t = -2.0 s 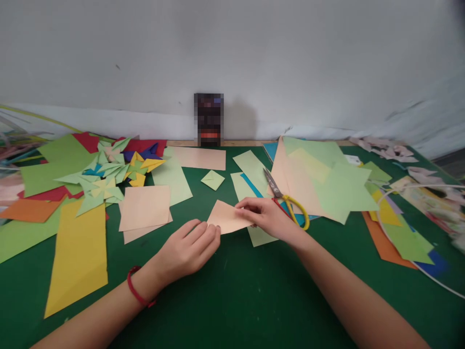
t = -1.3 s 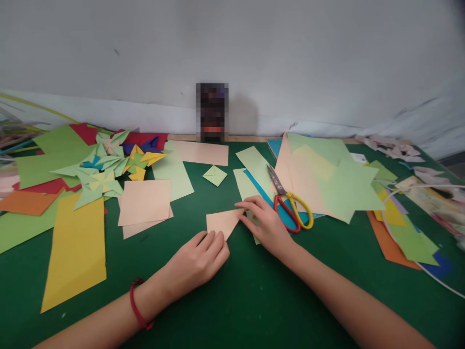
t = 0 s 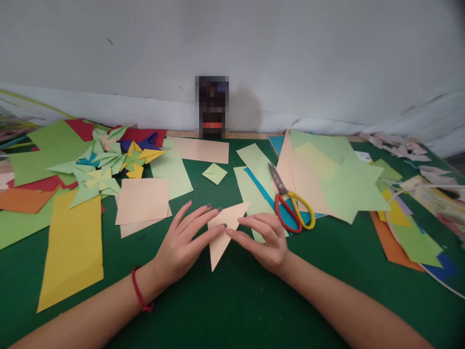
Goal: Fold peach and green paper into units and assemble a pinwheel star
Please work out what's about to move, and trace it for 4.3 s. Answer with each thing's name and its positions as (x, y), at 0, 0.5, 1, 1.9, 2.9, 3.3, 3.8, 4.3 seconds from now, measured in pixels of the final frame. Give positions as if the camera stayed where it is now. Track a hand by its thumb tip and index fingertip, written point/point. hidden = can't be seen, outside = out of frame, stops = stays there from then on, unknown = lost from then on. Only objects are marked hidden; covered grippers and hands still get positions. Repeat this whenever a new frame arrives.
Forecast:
folded peach paper: (223, 229) (232, 226) (225, 221) (219, 213) (219, 218) (219, 219) (220, 221) (224, 212)
left hand: (207, 234)/(221, 227) (215, 257)/(225, 259) (205, 237)/(222, 226) (210, 244)/(225, 232) (208, 250)/(218, 237) (204, 258)/(211, 243) (212, 259)/(219, 251) (199, 215)/(203, 222)
right hand: (241, 234)/(229, 234) (249, 231)/(239, 227) (248, 221)/(249, 203) (242, 228)/(229, 209) (238, 217)/(241, 219) (239, 216)/(241, 218) (227, 249)/(221, 238) (236, 232)/(226, 225)

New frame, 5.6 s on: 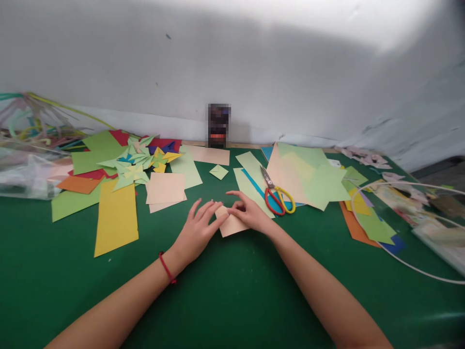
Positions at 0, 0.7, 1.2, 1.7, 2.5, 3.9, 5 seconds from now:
folded peach paper: (230, 223) (225, 217) (223, 215) (223, 213) (223, 214) (222, 212) (218, 226)
left hand: (211, 222)/(226, 216) (213, 222)/(221, 214) (214, 219)/(213, 219) (216, 213)/(218, 213) (216, 214)/(220, 213) (215, 223)/(223, 217) (218, 215)/(220, 216)
right hand: (230, 209)/(226, 194) (239, 214)/(230, 212) (230, 225)/(231, 222) (230, 214)/(232, 219) (229, 215)/(232, 220) (238, 214)/(234, 205) (235, 221)/(229, 214)

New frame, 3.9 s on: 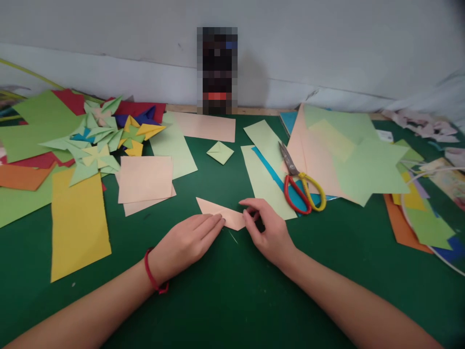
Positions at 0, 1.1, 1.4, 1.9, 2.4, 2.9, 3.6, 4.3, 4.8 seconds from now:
folded peach paper: (225, 215) (218, 242) (232, 230) (231, 218) (225, 215) (222, 217) (227, 210) stops
left hand: (215, 231)/(226, 221) (218, 226)/(220, 227) (216, 226)/(228, 225) (216, 219)/(222, 210) (218, 219)/(219, 194) (213, 212)/(211, 184) (212, 233)/(228, 222) (213, 219)/(217, 216) (214, 217)/(220, 210)
right hand: (246, 217)/(241, 204) (242, 229)/(234, 223) (250, 223)/(240, 216) (244, 224)/(235, 204) (244, 224)/(233, 207) (245, 220)/(236, 210) (245, 220)/(238, 218) (241, 215)/(240, 216) (237, 211)/(241, 214)

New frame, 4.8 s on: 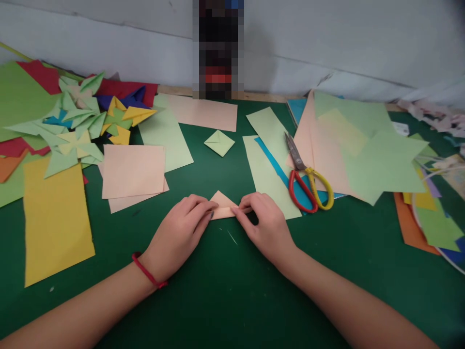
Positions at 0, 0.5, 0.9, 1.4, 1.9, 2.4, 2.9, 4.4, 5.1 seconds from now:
folded peach paper: (222, 207) (223, 206) (223, 206) (224, 205) (227, 206) (221, 209) (222, 210) (229, 257) (223, 233)
left hand: (211, 215)/(218, 207) (212, 215)/(216, 207) (212, 213)/(216, 207) (214, 221)/(224, 210) (219, 215)/(216, 211) (192, 222)/(202, 213) (202, 224)/(201, 224) (244, 269)/(248, 262) (231, 236)/(234, 226)
right hand: (237, 209)/(241, 213) (236, 209)/(242, 214) (237, 209)/(241, 214) (236, 208)/(239, 208) (242, 209)/(241, 205) (253, 208)/(247, 207) (252, 219)/(254, 204) (235, 240)/(232, 240) (246, 247)/(231, 251)

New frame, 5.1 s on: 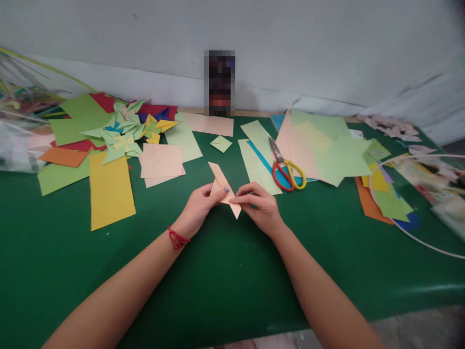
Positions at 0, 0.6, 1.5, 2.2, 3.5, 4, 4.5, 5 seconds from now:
folded peach paper: (224, 192) (224, 189) (227, 189) (228, 188) (231, 187) (234, 187) (238, 186) (240, 184)
left hand: (229, 191)/(231, 191) (234, 195)/(234, 194) (231, 189)/(230, 197) (233, 189)/(234, 190) (237, 192)/(238, 195) (237, 195)/(228, 207) (240, 195)/(241, 195) (239, 194)/(239, 198)
right hand: (239, 202)/(230, 202) (236, 196)/(235, 196) (239, 190)/(238, 190) (241, 189)/(240, 188) (239, 189)/(243, 197) (238, 193)/(243, 199) (242, 192)/(245, 198) (243, 191)/(245, 199)

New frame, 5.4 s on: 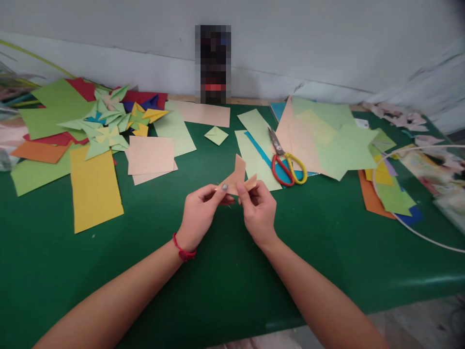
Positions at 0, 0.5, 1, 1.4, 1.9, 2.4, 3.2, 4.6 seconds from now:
folded peach paper: (237, 181) (233, 183) (230, 189) (229, 191) (231, 191) (232, 193) (227, 186) (231, 194)
left hand: (228, 188)/(232, 195) (228, 185)/(231, 187) (228, 189)/(225, 196) (235, 198)/(233, 202) (234, 201)/(232, 205) (235, 201)/(234, 206) (231, 193)/(218, 204) (228, 190)/(228, 193)
right hand: (240, 187)/(244, 198) (237, 188)/(243, 197) (235, 191)/(241, 202) (236, 193)/(241, 202) (237, 190)/(240, 202) (239, 187)/(242, 194) (233, 191)/(239, 197) (249, 183)/(238, 176)

